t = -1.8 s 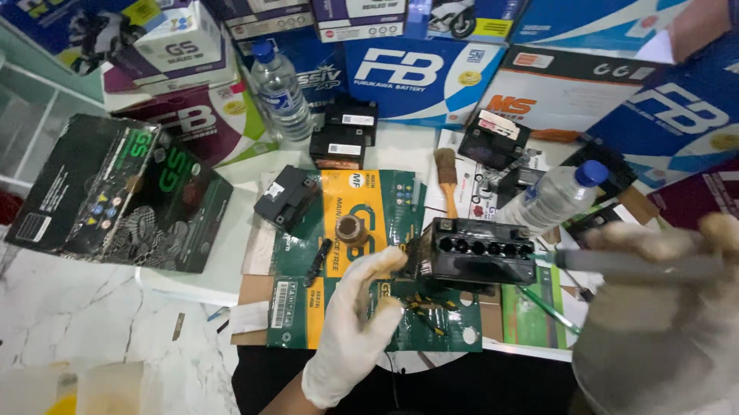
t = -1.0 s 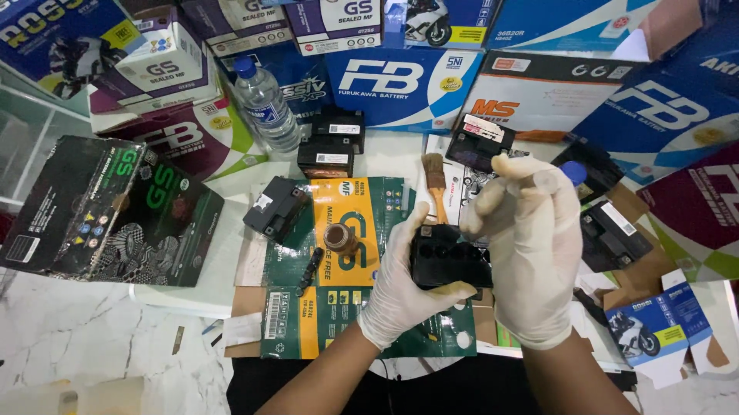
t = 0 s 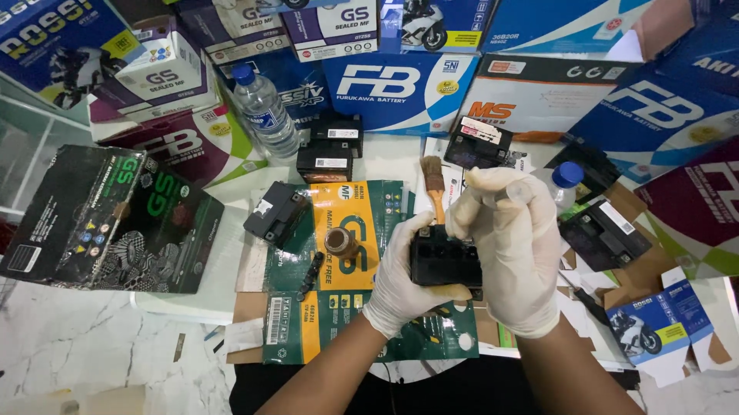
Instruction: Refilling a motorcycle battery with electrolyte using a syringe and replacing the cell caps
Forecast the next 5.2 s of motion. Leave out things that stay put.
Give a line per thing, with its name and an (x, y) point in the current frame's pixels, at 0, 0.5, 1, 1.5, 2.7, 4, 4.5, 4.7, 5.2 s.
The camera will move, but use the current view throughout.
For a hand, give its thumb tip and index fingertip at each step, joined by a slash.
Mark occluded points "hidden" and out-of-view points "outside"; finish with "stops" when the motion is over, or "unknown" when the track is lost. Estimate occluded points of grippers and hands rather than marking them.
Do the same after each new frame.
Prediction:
clear plastic syringe: (497, 210) (486, 201) (475, 189) (474, 190) (470, 212) (462, 212) (463, 209) (463, 206) (467, 205)
left hand: (469, 301)/(430, 213) (470, 304)/(430, 212) (468, 304)/(430, 216) (470, 306)/(431, 215) (415, 284)/(427, 211) (453, 244)/(459, 213) stops
right hand: (511, 197)/(477, 181) (498, 186)/(481, 167) (492, 163)/(467, 169) (500, 162)/(469, 177) (485, 194)/(482, 179) (476, 193)/(459, 169) (474, 190)/(461, 161) (480, 190)/(463, 162) (484, 182)/(467, 156)

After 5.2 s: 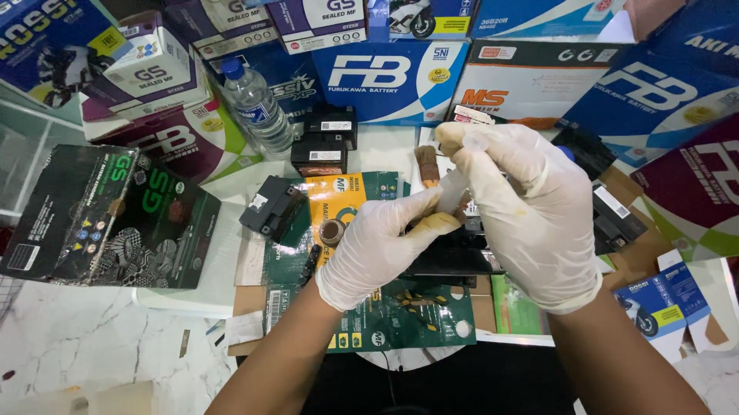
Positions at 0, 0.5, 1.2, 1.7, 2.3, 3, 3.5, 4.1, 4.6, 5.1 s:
clear plastic syringe: (455, 188) (456, 184) (461, 182) (465, 180) (472, 177) (484, 171) (511, 211) (417, 298) (353, 337) (342, 326)
left hand: (446, 228)/(450, 198) (447, 228)/(449, 193) (449, 230)/(453, 194) (449, 232)/(453, 198) (451, 235)/(457, 194) (454, 236)/(459, 205) (464, 252)/(475, 204) (363, 322)/(389, 284) (328, 298)/(352, 289) (320, 285)/(339, 292)
right hand: (469, 163)/(452, 137) (468, 162)/(451, 132) (472, 158)/(458, 125) (478, 151)/(462, 122) (489, 140)/(473, 107) (506, 125)/(498, 93) (506, 228)/(494, 177) (478, 359)/(474, 332) (368, 399)/(374, 309) (350, 412)/(337, 306)

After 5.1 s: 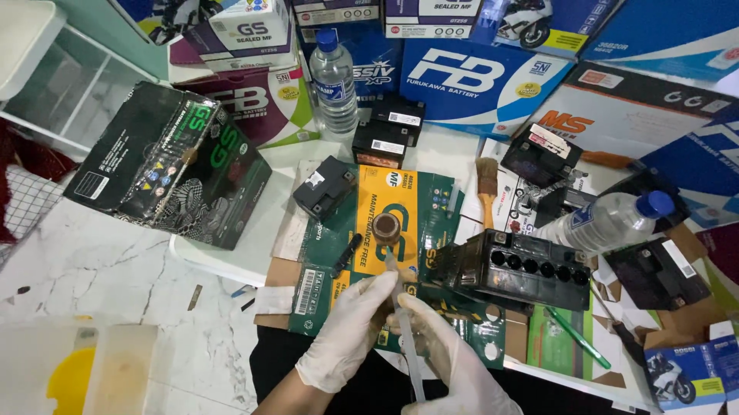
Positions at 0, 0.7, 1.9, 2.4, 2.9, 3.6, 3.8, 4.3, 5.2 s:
clear plastic syringe: (404, 323) (401, 311) (400, 307) (400, 303) (400, 298) (396, 287) (397, 287) (485, 317) (676, 310)
black motorcycle battery with six open cells: (527, 269) (527, 269) (527, 269) (527, 269) (527, 269) (527, 269) (527, 269) (527, 269) (533, 283)
left hand: (388, 276)/(404, 287) (386, 272)/(404, 283) (386, 269)/(410, 276) (386, 269)/(409, 276) (387, 269)/(408, 277) (389, 271)/(400, 286) (390, 272)/(401, 286) (442, 339)/(458, 307) (533, 328)/(534, 243)
right hand: (407, 412)/(399, 301) (392, 376)/(395, 296) (396, 360)/(394, 292) (397, 351)/(395, 290) (400, 338)/(398, 290) (397, 321)/(398, 295) (397, 323)/(398, 293) (511, 357)/(525, 326) outside

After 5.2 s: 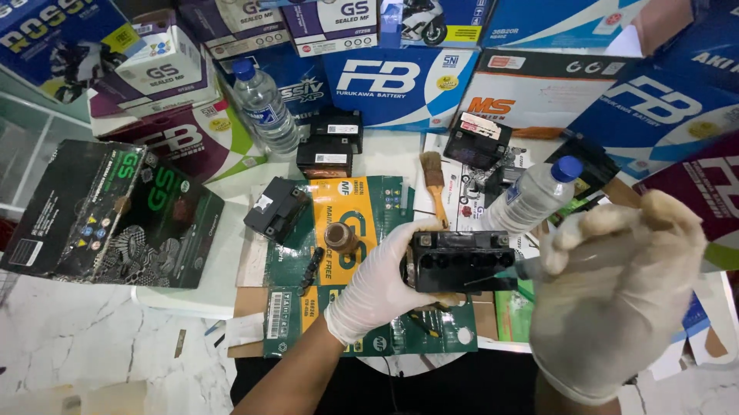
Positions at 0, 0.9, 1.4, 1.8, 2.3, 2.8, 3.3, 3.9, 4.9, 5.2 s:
clear plastic syringe: (543, 265) (507, 231) (501, 224) (487, 222) (477, 226) (475, 233) (474, 235) (479, 238) (487, 255) (490, 260)
right hand: (676, 235)/(660, 203) (569, 212)/(561, 177) (527, 206)/(512, 183) (526, 192)/(493, 200) (536, 201)/(496, 212) (516, 213)/(485, 222) (506, 228)/(475, 241) (527, 230)/(496, 236) (530, 249)/(516, 256) (525, 253)/(491, 263)

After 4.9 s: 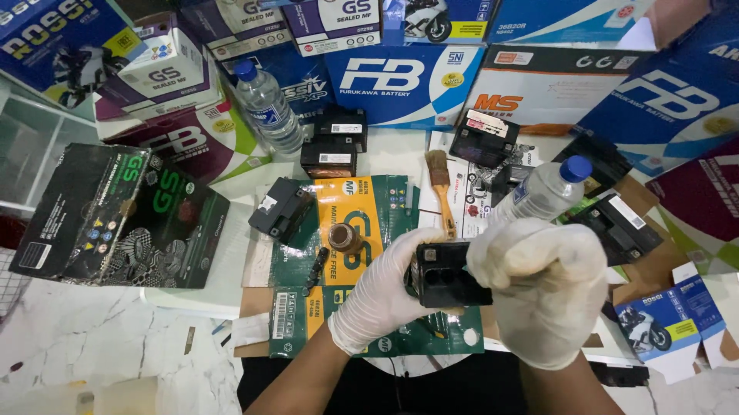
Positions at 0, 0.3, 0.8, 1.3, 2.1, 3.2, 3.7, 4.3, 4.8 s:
clear plastic syringe: (492, 263) (494, 269) (475, 247) (473, 231) (473, 227) (362, 324) (359, 313) (355, 302) (352, 313)
left hand: (455, 320)/(444, 235) (456, 321)/(445, 235) (454, 317)/(444, 235) (456, 314)/(443, 232) (454, 319)/(445, 237) (335, 290)/(361, 287) (335, 280)/(365, 278) (330, 275)/(361, 275) (328, 282)/(364, 282)
right hand: (535, 259)/(522, 266) (531, 263)/(495, 272) (508, 234)/(479, 244) (511, 198)/(470, 225) (521, 195)/(469, 211) (374, 386)/(376, 319) (374, 362)/(357, 313) (365, 338)/(353, 309) (357, 351)/(365, 314)

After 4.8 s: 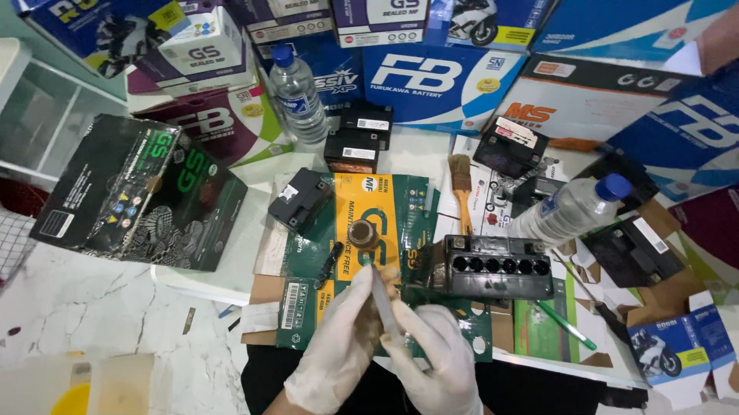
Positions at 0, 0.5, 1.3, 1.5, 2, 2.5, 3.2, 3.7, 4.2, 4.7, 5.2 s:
clear plastic syringe: (383, 305) (551, 331) (641, 276) (619, 255) (600, 246) (568, 248) (548, 239) (545, 230) (542, 225) stops
black motorcycle battery with six open cells: (495, 266) (495, 266) (503, 272) (502, 270) (504, 270) (507, 271) (517, 276) stops
left hand: (362, 272)/(396, 277) (445, 345)/(451, 320) (501, 321)/(489, 232) (497, 319)/(487, 231) (502, 319)/(487, 233) (504, 321)/(485, 230) (518, 261)/(529, 225) (520, 261)/(531, 230) (524, 259)/(530, 228) (529, 262)/(539, 242) (530, 262)/(541, 241)
right hand: (385, 345)/(399, 308) (620, 353)/(694, 368) outside (698, 241)/(690, 185) (618, 239)/(605, 185) (571, 244)/(559, 193) (562, 237)/(542, 203) (566, 227)/(549, 196) (563, 212)/(546, 182) (565, 206)/(553, 177) (566, 201)/(559, 172)

